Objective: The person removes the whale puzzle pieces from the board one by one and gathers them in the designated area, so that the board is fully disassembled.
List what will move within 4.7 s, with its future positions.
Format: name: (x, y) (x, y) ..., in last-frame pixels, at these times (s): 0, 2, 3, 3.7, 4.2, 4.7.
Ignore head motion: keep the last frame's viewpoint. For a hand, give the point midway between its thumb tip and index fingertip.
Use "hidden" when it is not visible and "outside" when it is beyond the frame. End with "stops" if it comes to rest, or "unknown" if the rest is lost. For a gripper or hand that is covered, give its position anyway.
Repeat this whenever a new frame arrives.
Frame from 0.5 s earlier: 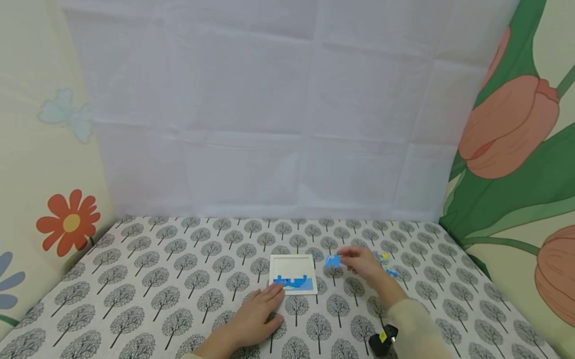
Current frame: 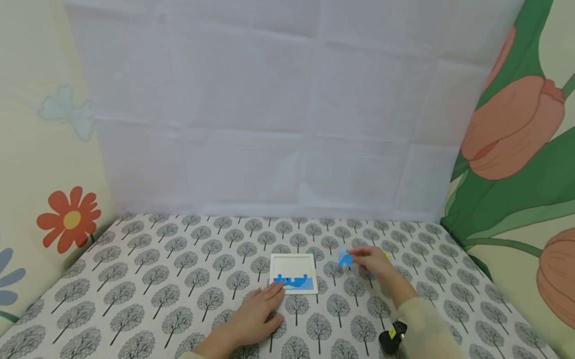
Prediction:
right hand: (331, 254) (333, 261) (313, 259) (294, 272) (293, 276) (291, 278)

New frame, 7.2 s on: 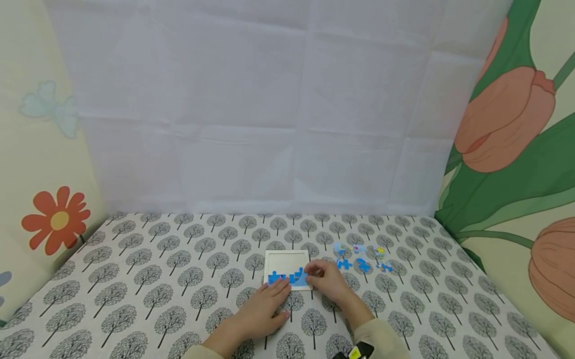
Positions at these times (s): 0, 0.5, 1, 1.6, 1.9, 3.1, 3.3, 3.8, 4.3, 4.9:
light blue corner puzzle piece: (300, 277) (301, 276) (304, 273) (316, 264) (329, 262) (379, 268) (384, 270) (392, 275) (394, 281) (393, 284)
right hand: (286, 273) (288, 271) (290, 267) (302, 258) (314, 256) (362, 262) (368, 263) (375, 269) (376, 274) (376, 276)

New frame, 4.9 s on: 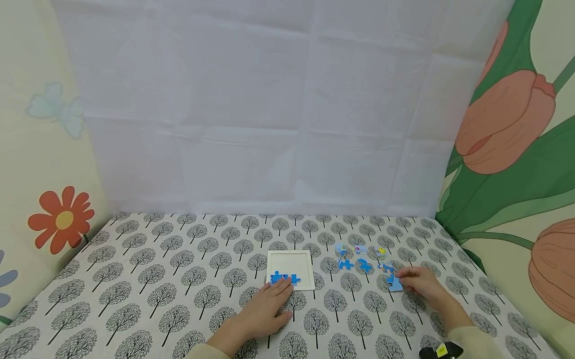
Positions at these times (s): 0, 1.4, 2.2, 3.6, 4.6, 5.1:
left hand: (276, 294) (275, 295) (272, 291) (261, 290) (260, 292) unknown
right hand: (377, 277) (377, 274) (360, 259) (278, 269) (276, 276) (276, 273)

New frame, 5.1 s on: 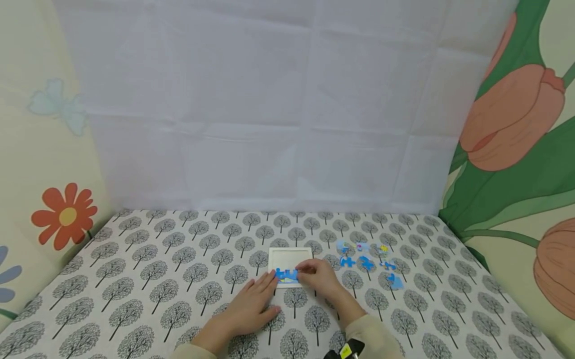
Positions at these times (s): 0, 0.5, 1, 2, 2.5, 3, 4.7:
blue edge puzzle piece: (291, 276) (292, 276) (293, 275) (318, 274) (339, 269) (361, 266) (375, 281)
right hand: (278, 270) (278, 270) (280, 269) (305, 264) (325, 261) (345, 259) (359, 271)

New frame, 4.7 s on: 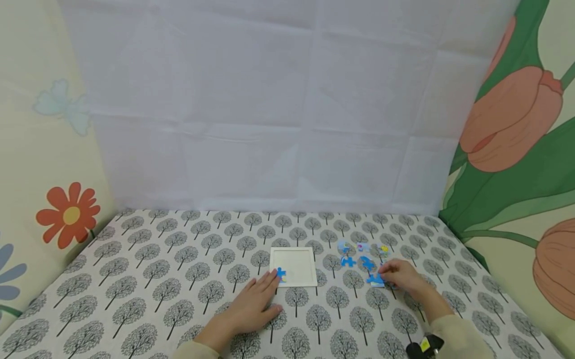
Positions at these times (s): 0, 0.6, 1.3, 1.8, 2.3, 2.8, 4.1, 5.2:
right hand: (360, 271) (360, 271) (359, 271) (359, 270) (360, 262) (349, 253) (269, 262) (264, 271)

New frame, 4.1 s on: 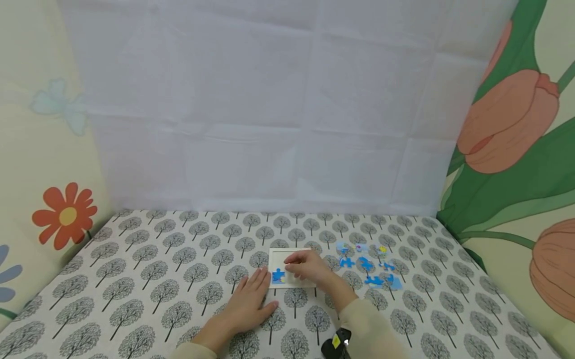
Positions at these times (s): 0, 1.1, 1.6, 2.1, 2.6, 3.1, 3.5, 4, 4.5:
blue corner puzzle piece: (278, 276) (277, 276) (277, 275) (277, 274) (277, 274) (281, 274) (285, 273) (297, 271) (315, 268)
right hand: (267, 263) (263, 272) (263, 272) (264, 271) (263, 270) (266, 268) (270, 266) (282, 263) (299, 259)

